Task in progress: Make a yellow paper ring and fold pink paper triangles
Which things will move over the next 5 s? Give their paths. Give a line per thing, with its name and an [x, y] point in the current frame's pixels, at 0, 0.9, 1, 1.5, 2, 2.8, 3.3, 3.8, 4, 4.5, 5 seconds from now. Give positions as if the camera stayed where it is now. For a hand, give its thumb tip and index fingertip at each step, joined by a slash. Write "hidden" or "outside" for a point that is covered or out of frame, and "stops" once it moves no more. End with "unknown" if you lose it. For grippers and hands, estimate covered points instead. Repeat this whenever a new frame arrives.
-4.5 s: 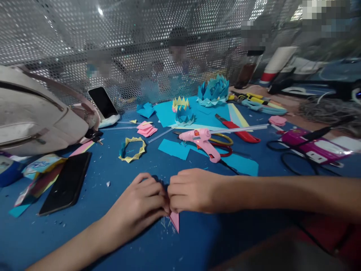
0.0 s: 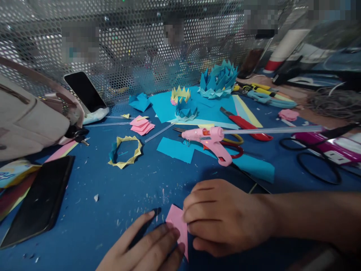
pink origami paper: [178, 226] [180, 231] [180, 230] [179, 227] [180, 237] [183, 242] [182, 238] [184, 242] [186, 248] [192, 255] [192, 242]
left hand: [169, 269]/[183, 246] [163, 238]/[173, 229] [163, 232]/[175, 226] [162, 225]/[171, 223] [168, 229]/[174, 228] [172, 226]/[179, 231] [170, 218]/[172, 222] [180, 229]/[172, 221] [184, 230]/[173, 226] [182, 226]/[170, 234] [187, 219]/[185, 220]
right hand: [191, 244]/[198, 232] [182, 220]/[180, 218] [183, 220]/[183, 220] [186, 218]/[184, 219] [188, 221]/[181, 225] [182, 217]/[179, 224] [178, 221]/[179, 217] [182, 230]/[181, 217] [183, 231]/[185, 224] [187, 235]/[187, 229] [183, 221]/[185, 213]

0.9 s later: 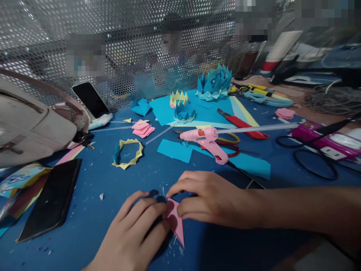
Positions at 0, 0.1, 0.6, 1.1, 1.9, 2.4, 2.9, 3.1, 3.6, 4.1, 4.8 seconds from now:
pink origami paper: [175, 220] [176, 219] [175, 216] [175, 224] [178, 229] [178, 227] [180, 231] [181, 235] [186, 240] [184, 226] [189, 220]
left hand: [162, 228]/[172, 223] [162, 224]/[173, 220] [161, 218]/[170, 217] [166, 221]/[173, 221] [170, 218]/[176, 223] [169, 213]/[171, 217] [179, 223]/[171, 216] [182, 224]/[172, 221] [180, 219]/[169, 227] [183, 211]/[182, 214] [201, 227]/[198, 245]
right hand: [179, 214]/[178, 213] [181, 213]/[181, 214] [183, 211]/[182, 214] [185, 214]/[179, 219] [180, 212]/[177, 218] [177, 215]/[178, 212] [180, 224]/[179, 212] [181, 224]/[182, 218] [184, 227]/[184, 221] [179, 212]/[181, 206] [189, 214]/[206, 220]

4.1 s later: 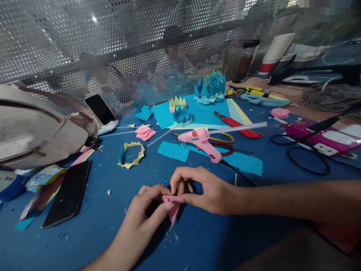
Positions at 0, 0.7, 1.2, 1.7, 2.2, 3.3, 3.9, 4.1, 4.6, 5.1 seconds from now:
pink origami paper: [173, 206] [179, 206] [188, 218] [186, 206] [186, 211] [168, 186] [125, 177] stops
pink origami paper: hidden hidden hidden hidden hidden hidden hidden [145, 132] [135, 121] [130, 131]
left hand: [176, 200]/[177, 204] [191, 212]/[191, 231] [202, 227]/[187, 247] [190, 214]/[195, 241] [184, 216]/[190, 244] [160, 184]/[152, 206] [126, 140]/[125, 134] [145, 130]/[145, 123] [137, 121]/[134, 114] [141, 126]/[139, 123]
right hand: [171, 200]/[174, 195] [180, 201]/[195, 207] [177, 226]/[194, 230] [178, 201]/[203, 210] [178, 200]/[204, 210] [175, 198]/[196, 209] [179, 201]/[198, 218] [181, 208]/[200, 223] [182, 213]/[201, 228] [179, 201]/[184, 215]

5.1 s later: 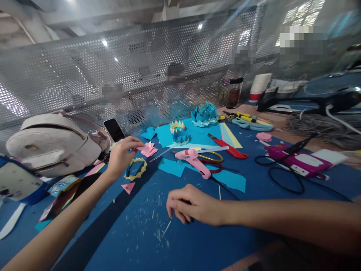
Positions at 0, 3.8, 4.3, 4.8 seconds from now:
pink origami paper: [136, 148] [169, 213] stops
right hand: [168, 203]/[172, 217] [169, 223]/[168, 217] [166, 228]/[158, 202] [183, 207]/[195, 212]

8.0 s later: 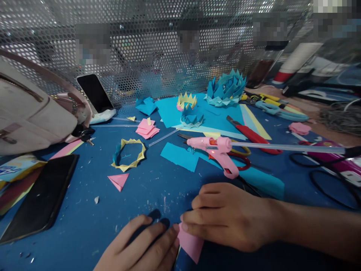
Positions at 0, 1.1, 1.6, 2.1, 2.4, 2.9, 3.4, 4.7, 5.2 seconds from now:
left hand: [167, 253]/[179, 241] [167, 254]/[179, 243] [160, 249]/[174, 239] [171, 255]/[173, 236] [171, 270]/[167, 233] [176, 264]/[178, 233] outside/[176, 233] outside/[178, 225] outside/[178, 238]
right hand: [198, 231]/[185, 228] [196, 230]/[185, 227] [195, 230]/[185, 229] [196, 228]/[185, 227] [198, 230]/[185, 230] [198, 252]/[186, 230] [197, 238]/[195, 228] [199, 230]/[192, 221] [196, 235]/[194, 234]

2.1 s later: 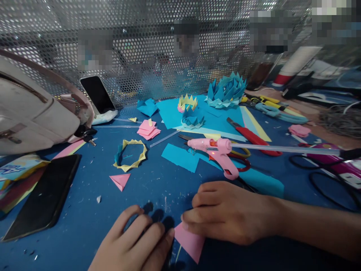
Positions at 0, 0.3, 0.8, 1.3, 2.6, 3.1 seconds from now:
left hand: [172, 253]/[174, 235] [172, 267]/[168, 232] [177, 262]/[178, 233] outside/[177, 232] outside/[179, 224] outside/[179, 238]
right hand: [196, 228]/[186, 227] [198, 229]/[186, 230] [199, 251]/[187, 230] [197, 237]/[195, 227] [200, 229]/[192, 220] [196, 234]/[194, 233]

